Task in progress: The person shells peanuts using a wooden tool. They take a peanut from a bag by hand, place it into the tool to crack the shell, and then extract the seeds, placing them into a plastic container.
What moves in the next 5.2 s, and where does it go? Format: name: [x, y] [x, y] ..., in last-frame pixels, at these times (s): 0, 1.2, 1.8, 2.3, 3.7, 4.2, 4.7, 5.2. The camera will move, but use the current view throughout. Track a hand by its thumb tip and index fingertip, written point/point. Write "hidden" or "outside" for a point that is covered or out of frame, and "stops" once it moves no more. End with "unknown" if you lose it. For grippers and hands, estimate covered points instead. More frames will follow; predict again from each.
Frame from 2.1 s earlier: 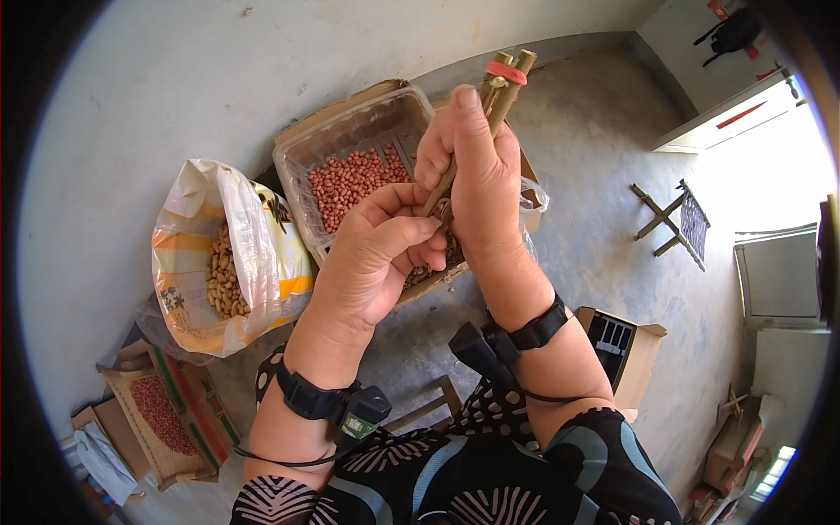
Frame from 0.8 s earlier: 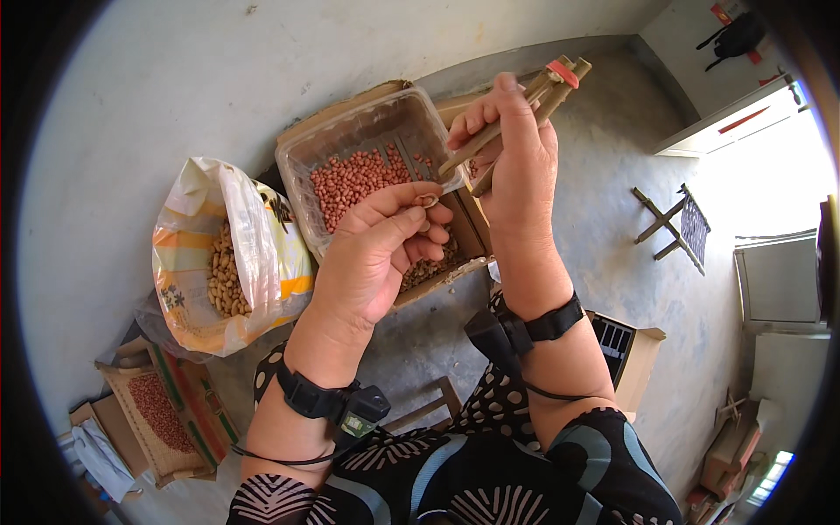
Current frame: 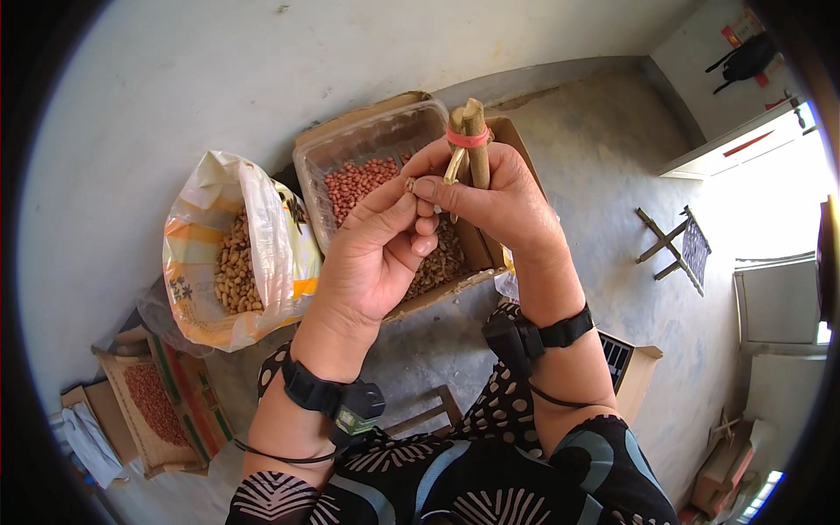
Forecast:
wooden peanut cracker with red band: [469, 155] [547, 142] [537, 138] [556, 141] [576, 141] [569, 139] [566, 138] [530, 137]
peanut pod: [412, 185] [383, 191] [357, 164] hidden hidden hidden hidden hidden
left hand: [406, 193]/[430, 158] [378, 184]/[392, 165] [353, 158]/[354, 142] [348, 175]/[353, 171] [277, 279]/[273, 273] [255, 257]/[275, 262] [246, 234]/[251, 232] [349, 204]/[366, 190]
right hand: [420, 181]/[415, 175] [500, 149]/[488, 148] [489, 147]/[474, 150] [527, 126]/[502, 138] [608, 109]/[576, 125] [605, 109]/[572, 124] [566, 105]/[526, 139] [522, 108]/[477, 140]

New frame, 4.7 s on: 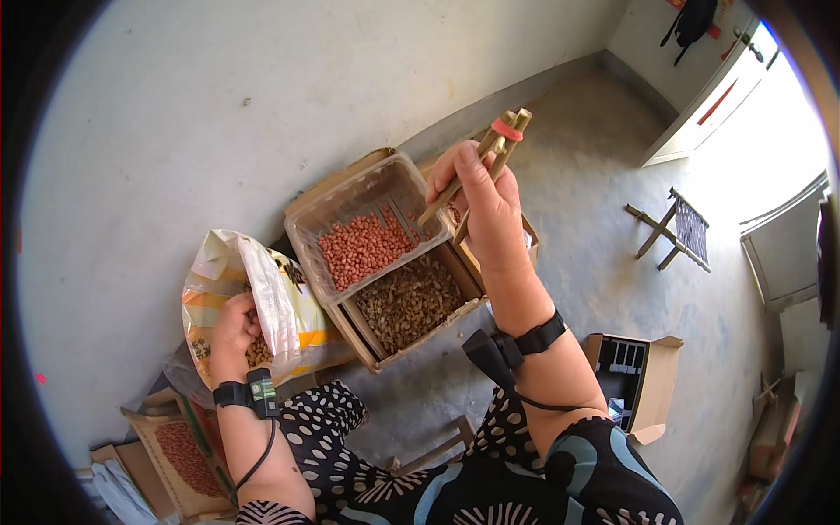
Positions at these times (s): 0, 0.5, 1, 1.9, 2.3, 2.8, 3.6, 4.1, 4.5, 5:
wooden peanut cracker with red band: [479, 171] [447, 180] [429, 190] [456, 195] [471, 190] [475, 187] [477, 193] stops
peanut pod: hidden [343, 271] [368, 260] [416, 240] [405, 260] [407, 255] [420, 250] [426, 252] stops
left hand: [257, 296]/[262, 295] [327, 262]/[339, 249] [388, 247]/[399, 242] [415, 244]/[422, 246] [392, 237]/[412, 238] [405, 255]/[408, 242] [410, 255]/[410, 243] [420, 256]/[413, 238] [421, 257]/[413, 237] [426, 260]/[418, 242]
right hand: [469, 143]/[447, 182] [433, 158]/[409, 193] [418, 166]/[397, 203] [445, 170]/[424, 199] [464, 155]/[449, 188] [487, 142]/[467, 178] [487, 148]/[467, 197] [481, 152]/[468, 202] [473, 150]/[465, 202] [463, 149]/[458, 203]

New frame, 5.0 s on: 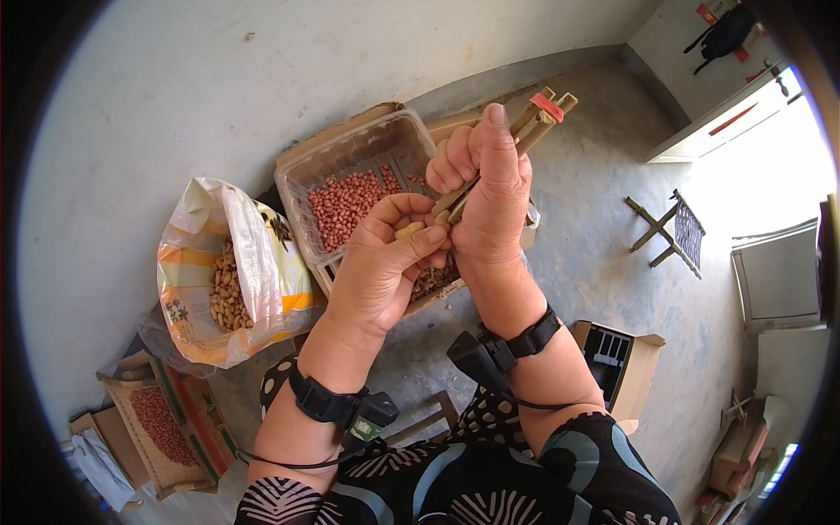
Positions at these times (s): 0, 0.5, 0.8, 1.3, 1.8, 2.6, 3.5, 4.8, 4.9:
wooden peanut cracker with red band: [504, 156] [489, 158] [492, 158] [483, 158] [490, 157] [480, 158] [458, 152] [489, 154] [489, 154]
peanut pod: [442, 220] [432, 217] [437, 221] [431, 215] [441, 216] [429, 218] hidden [420, 223] [414, 221]
peanut pod: [408, 231] [400, 226] [403, 227] [397, 223] [402, 225] [397, 228] hidden [385, 232] [380, 231]
left hand: [436, 227]/[427, 205] [426, 222]/[414, 193] [432, 227]/[419, 195] [423, 221]/[414, 194] [427, 222]/[420, 199] [420, 224]/[415, 194] [415, 215]/[414, 209] [416, 231]/[412, 202] [411, 230]/[408, 206]
right hand: [500, 105]/[483, 165] [496, 111]/[474, 161] [495, 109]/[475, 166] [494, 110]/[471, 160] [487, 110]/[472, 168] [473, 116]/[454, 169] [420, 131]/[421, 185] [500, 106]/[482, 155] [502, 106]/[483, 155]

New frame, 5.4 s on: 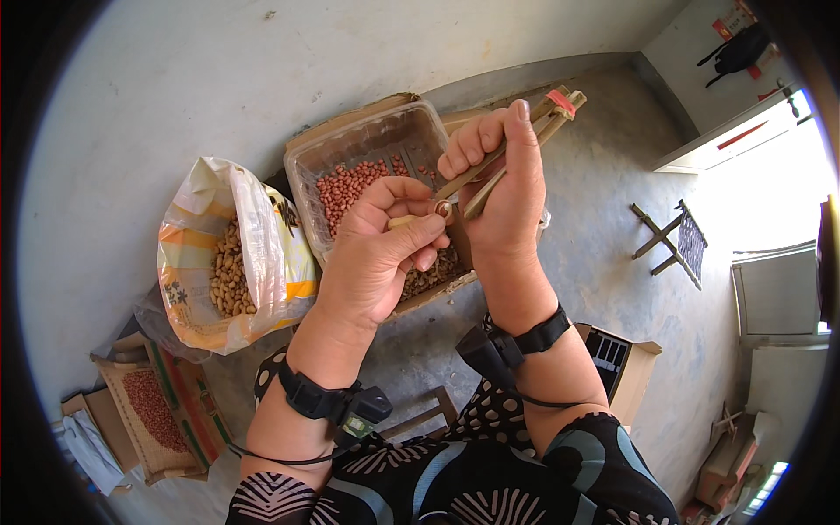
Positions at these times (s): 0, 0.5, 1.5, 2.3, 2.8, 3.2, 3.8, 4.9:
peanut pod: [444, 209] [456, 213] [446, 214] [448, 217] [438, 221] [445, 214] [435, 235] hidden
peanut pod: [403, 222] [416, 226] [418, 253] [417, 254] [416, 255] [417, 253] [403, 227] [394, 198]
peanut pod: hidden hidden hidden hidden hidden hidden [402, 244] [386, 237]
left hand: [437, 217]/[428, 194] [451, 220]/[441, 199] [432, 211]/[447, 209] [438, 211]/[447, 212] [432, 221]/[440, 214] [432, 220]/[447, 212] [407, 195]/[428, 196] [374, 167]/[400, 183]
right hand: [529, 103]/[497, 148] [522, 103]/[496, 155] [498, 105]/[475, 158] [517, 105]/[485, 158] [490, 114]/[476, 167] [520, 102]/[492, 155] [541, 100]/[511, 146] [547, 102]/[513, 146]

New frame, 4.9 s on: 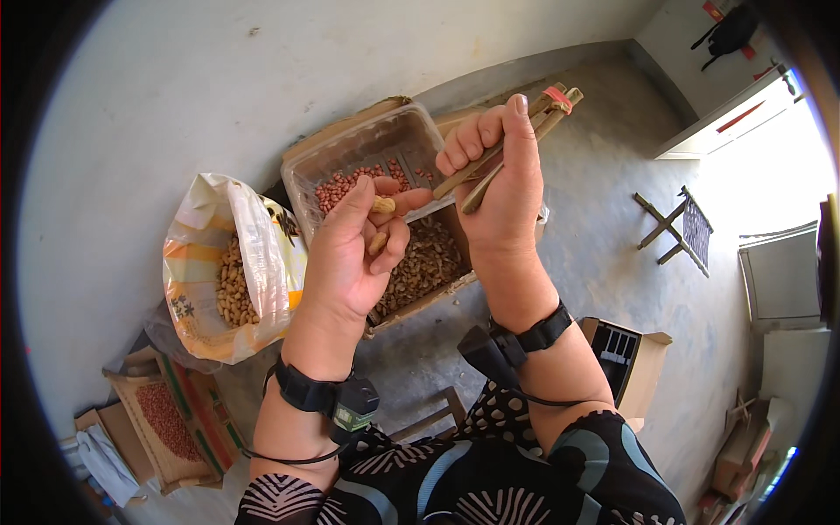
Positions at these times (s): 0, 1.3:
peanut pod: [382, 205] [418, 196]
peanut pod: [377, 243] [397, 241]
left hand: [360, 176]/[387, 189] [410, 202]/[411, 195]

